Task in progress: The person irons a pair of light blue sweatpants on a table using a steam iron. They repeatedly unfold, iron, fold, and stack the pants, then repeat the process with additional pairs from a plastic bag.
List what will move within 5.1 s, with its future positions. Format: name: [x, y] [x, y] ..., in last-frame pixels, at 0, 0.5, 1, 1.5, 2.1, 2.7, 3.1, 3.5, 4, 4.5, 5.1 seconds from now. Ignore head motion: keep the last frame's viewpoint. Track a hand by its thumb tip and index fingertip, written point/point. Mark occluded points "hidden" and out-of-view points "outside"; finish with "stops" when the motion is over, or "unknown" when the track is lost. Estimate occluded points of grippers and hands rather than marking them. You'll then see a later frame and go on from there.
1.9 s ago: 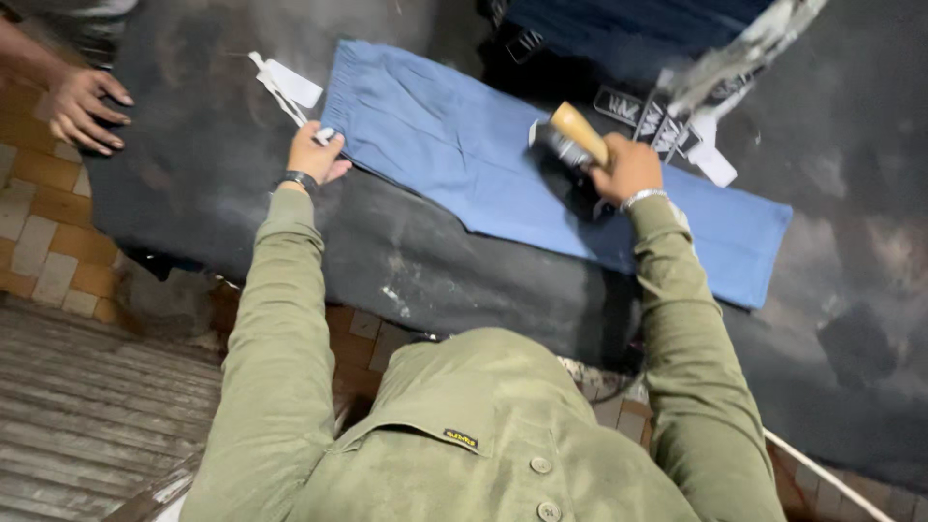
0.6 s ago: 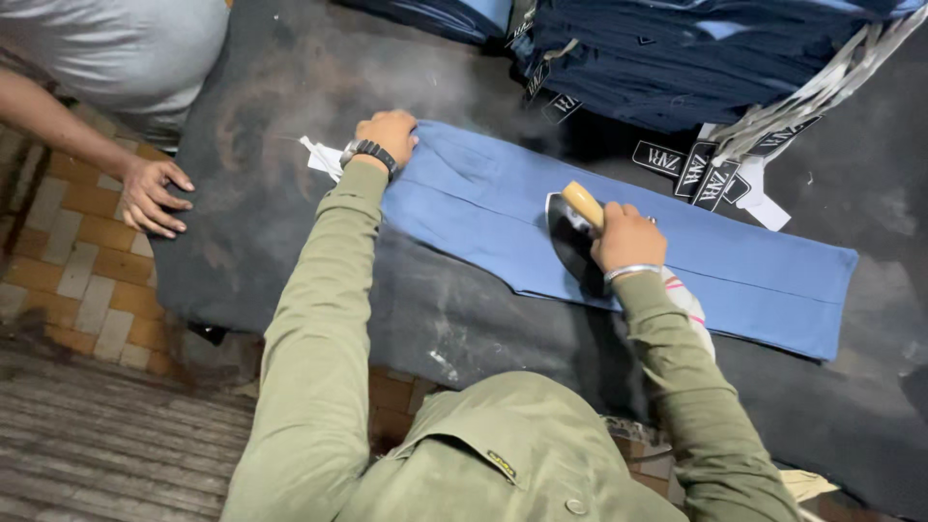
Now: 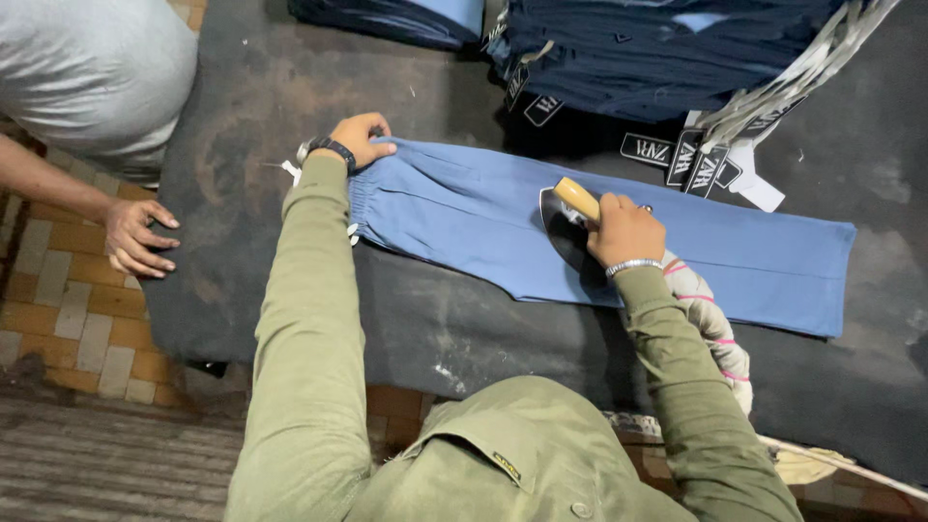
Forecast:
steam iron with wooden handle: [577, 229] [580, 227] [490, 205] [458, 171] [418, 190] [741, 261] [849, 286] outside stops
light blue sweatpants: [587, 241] [584, 240] [584, 240] [584, 240] [584, 240] [584, 240] [584, 240] [607, 239] [602, 219] [604, 219] [604, 227]
left hand: [403, 147]/[391, 133] [467, 170]/[460, 160] [400, 150]/[389, 148] [377, 226]/[373, 221] [365, 222]/[360, 210] [334, 219]/[315, 203] [452, 181]/[443, 142] [467, 151]/[463, 133] [388, 152]/[389, 132] [388, 224]/[381, 218] [339, 188]/[322, 181]
right hand: [592, 225]/[607, 214] [589, 228]/[605, 208] [507, 210]/[522, 200] [478, 175]/[497, 166] [440, 203]/[440, 187] [730, 260]/[747, 247] [876, 279]/[874, 274] [894, 259]/outside [854, 226]/[858, 213] [822, 320]/[826, 313] [819, 323]/[837, 324]

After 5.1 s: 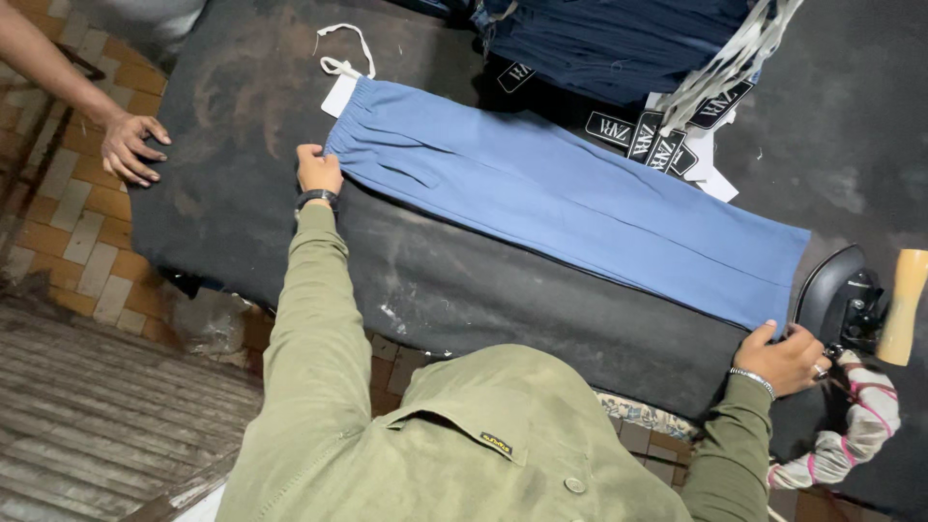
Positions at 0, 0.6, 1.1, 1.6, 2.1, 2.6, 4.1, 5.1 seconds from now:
steam iron with wooden handle: [858, 302] [858, 302] [858, 302] [858, 302] [865, 307] [805, 274] [539, 224] [536, 144]
light blue sweatpants: [558, 200] [553, 196] [538, 190] stops
left hand: [323, 136]/[309, 128] [400, 176]/[405, 164] [415, 189]/[416, 178] [549, 289]/[558, 251] [589, 314]/[603, 277] [590, 308]/[606, 283] [352, 178]/[353, 177] [358, 151]/[346, 131]
right hand: [768, 331]/[786, 334] [770, 327]/[786, 327] [722, 252]/[756, 226] [725, 258]/[756, 227] [868, 310]/[918, 317] [808, 276]/[842, 262] [537, 214]/[559, 208] [544, 145]/[566, 139]

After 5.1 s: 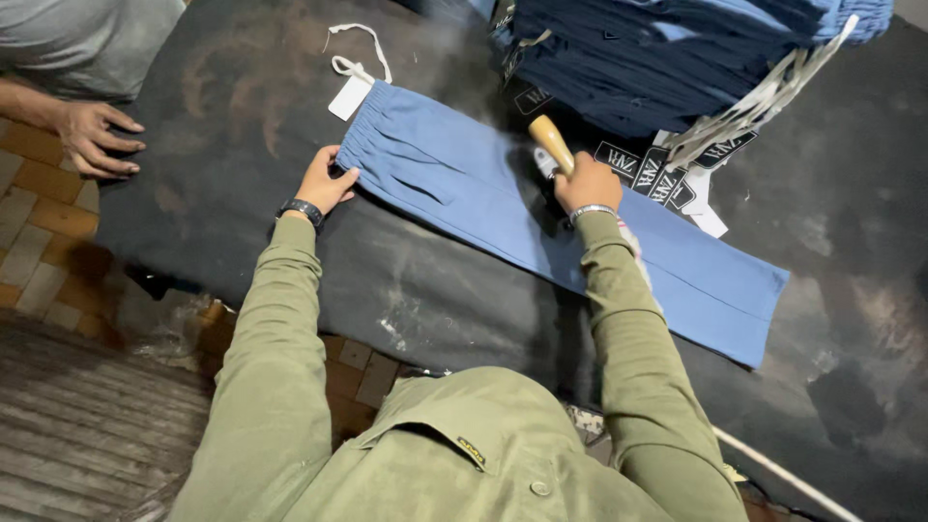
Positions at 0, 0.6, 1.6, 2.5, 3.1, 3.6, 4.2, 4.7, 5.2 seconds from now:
steam iron with wooden handle: [551, 171] [427, 162] [633, 237] [587, 230] [813, 338] [837, 343] stops
light blue sweatpants: [551, 215] [551, 215] [551, 215] [551, 215] [551, 215] [551, 215] [591, 223] [467, 153] [465, 171]
left hand: [365, 161]/[352, 138] [345, 143]/[337, 139] [350, 163]/[337, 142] [351, 160]/[328, 133] [532, 248]/[526, 213] [569, 288]/[566, 244] [683, 302]/[690, 221] [390, 130]/[387, 139] [391, 169]/[383, 166]
right hand: [555, 172]/[575, 168] [432, 162]/[453, 150] [639, 236]/[668, 228] [583, 239]/[605, 223] [834, 340]/[841, 341] [739, 300]/[769, 299] [790, 286]/[793, 260] [529, 259]/[555, 223] [536, 265]/[545, 231]

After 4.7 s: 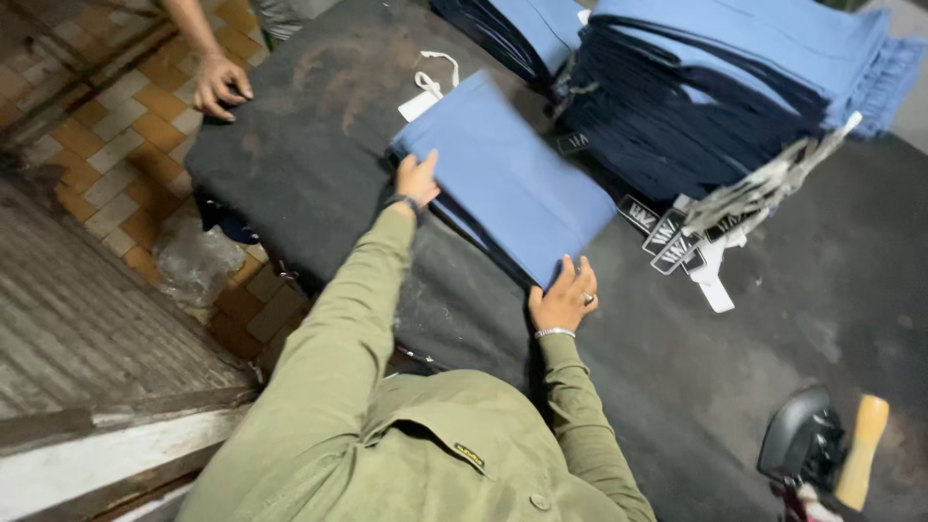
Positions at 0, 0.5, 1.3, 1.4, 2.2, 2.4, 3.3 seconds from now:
left hand: [444, 135]/[440, 147] [435, 172]/[430, 169] [413, 167]/[409, 168] [415, 165]/[410, 168] [432, 181]/[427, 185] [430, 165]/[417, 169] [544, 265]/[542, 266]
right hand: [536, 286]/[567, 257] [541, 294]/[556, 263] [536, 254]/[558, 227] [548, 231]/[577, 204] [547, 275]/[559, 269] [530, 280]/[546, 269] [562, 273]/[570, 263]

